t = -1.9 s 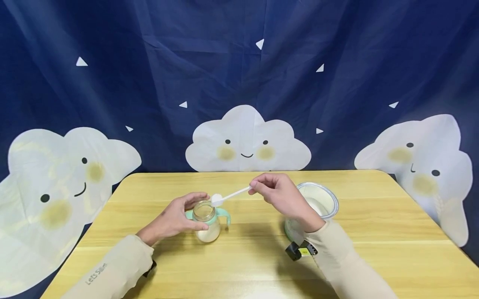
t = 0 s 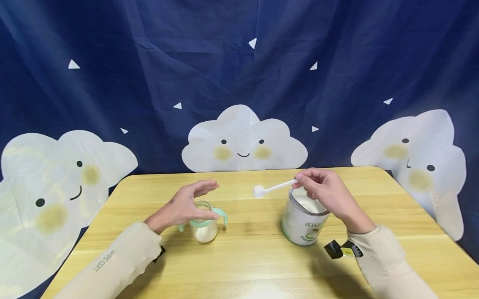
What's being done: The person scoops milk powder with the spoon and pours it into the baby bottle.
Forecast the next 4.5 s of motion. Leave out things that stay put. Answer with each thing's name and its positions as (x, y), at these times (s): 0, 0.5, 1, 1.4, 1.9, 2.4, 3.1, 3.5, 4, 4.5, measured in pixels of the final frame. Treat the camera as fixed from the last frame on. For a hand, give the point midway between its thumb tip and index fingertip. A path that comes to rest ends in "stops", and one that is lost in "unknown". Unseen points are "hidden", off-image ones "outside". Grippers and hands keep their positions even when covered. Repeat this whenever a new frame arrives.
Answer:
white plastic measuring spoon: (277, 187) (284, 187) (290, 186) (297, 187) (305, 187) (312, 187) (319, 190) (319, 190) (317, 192) (315, 193)
left hand: (216, 199) (225, 197) (231, 197) (237, 197) (245, 197) (252, 198) (266, 203) (273, 203) (285, 206) (293, 207)
right hand: (294, 180) (303, 180) (310, 180) (317, 181) (326, 181) (332, 181) (340, 183) (339, 184) (336, 184) (331, 188)

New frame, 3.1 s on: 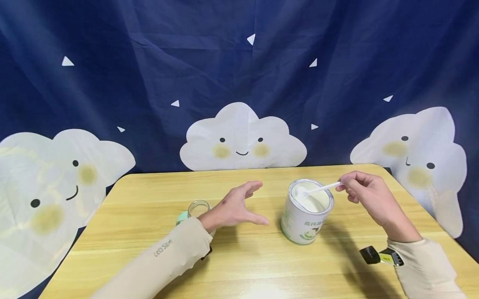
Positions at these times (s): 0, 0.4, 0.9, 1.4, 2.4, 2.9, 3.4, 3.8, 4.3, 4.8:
white plastic measuring spoon: (319, 189) (319, 189) (316, 191) (315, 192) (310, 194) (307, 193) (309, 196) stops
left hand: (265, 202) (273, 202) (284, 205) (293, 206) (304, 205) (305, 205) (301, 206) (297, 207) stops
right hand: (339, 182) (339, 183) (336, 183) (331, 187) (315, 195) (309, 189) (310, 190) (312, 193) (311, 199) (316, 189)

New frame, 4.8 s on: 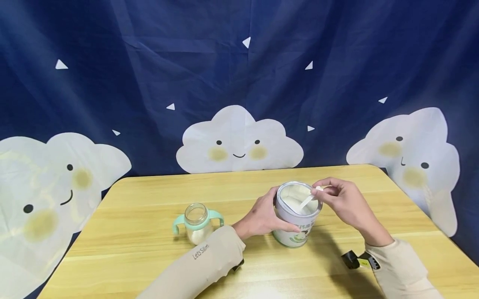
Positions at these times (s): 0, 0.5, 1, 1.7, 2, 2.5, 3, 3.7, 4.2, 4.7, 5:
white plastic measuring spoon: (308, 199) (313, 192) (315, 190) (316, 193) (316, 192) (316, 186) (317, 182) (315, 180) (309, 178) (297, 176) (291, 176)
left hand: (293, 208) (293, 209) (293, 207) (294, 206) (294, 206) (278, 202) (259, 197) (243, 193) (229, 188) (217, 187) (211, 190)
right hand: (312, 190) (327, 182) (330, 181) (329, 182) (328, 182) (329, 176) (331, 173) (330, 171) (324, 170) (311, 168) (305, 168)

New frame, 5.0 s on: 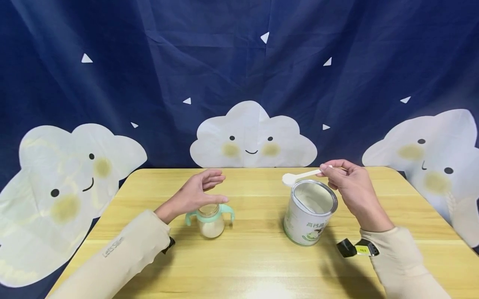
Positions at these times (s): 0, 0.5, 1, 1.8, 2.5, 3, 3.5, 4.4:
white plastic measuring spoon: (305, 174) (292, 177) (276, 178) (256, 179) (241, 183) (234, 185) (230, 189) (223, 197)
left hand: (223, 185) (216, 194) (211, 204) (212, 214) stops
right hand: (320, 167) (308, 170) (291, 171) (272, 172) (257, 177) (248, 179) (244, 181) (235, 191)

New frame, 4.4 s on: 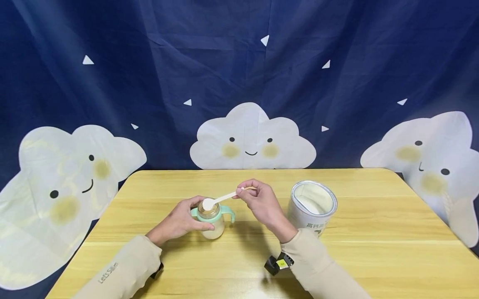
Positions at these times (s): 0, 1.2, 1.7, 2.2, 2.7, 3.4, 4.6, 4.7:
white plastic measuring spoon: (224, 198) (222, 202) (224, 202) (224, 201) (225, 196) (234, 190) (264, 185) (266, 184)
left hand: (212, 217) (212, 216) (212, 216) (212, 216) (208, 209) (213, 201) (227, 199) (229, 198)
right hand: (236, 192) (234, 198) (237, 199) (239, 198) (241, 192) (252, 184) (283, 180) (286, 180)

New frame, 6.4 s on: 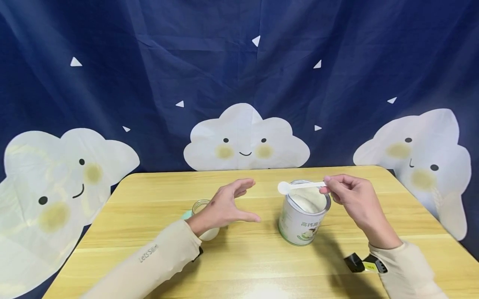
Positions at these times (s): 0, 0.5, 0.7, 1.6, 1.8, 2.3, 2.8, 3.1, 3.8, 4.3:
white plastic measuring spoon: (302, 186) (311, 186) (316, 187) (314, 194) (312, 196) (313, 197) (305, 197) (306, 199) (316, 194) (319, 195)
left hand: (257, 200) (268, 200) (271, 200) (290, 200) (293, 200) (300, 203) stops
right hand: (323, 184) (333, 185) (337, 185) (328, 187) (326, 189) (323, 193) (298, 190) (303, 196) (333, 185) (338, 186)

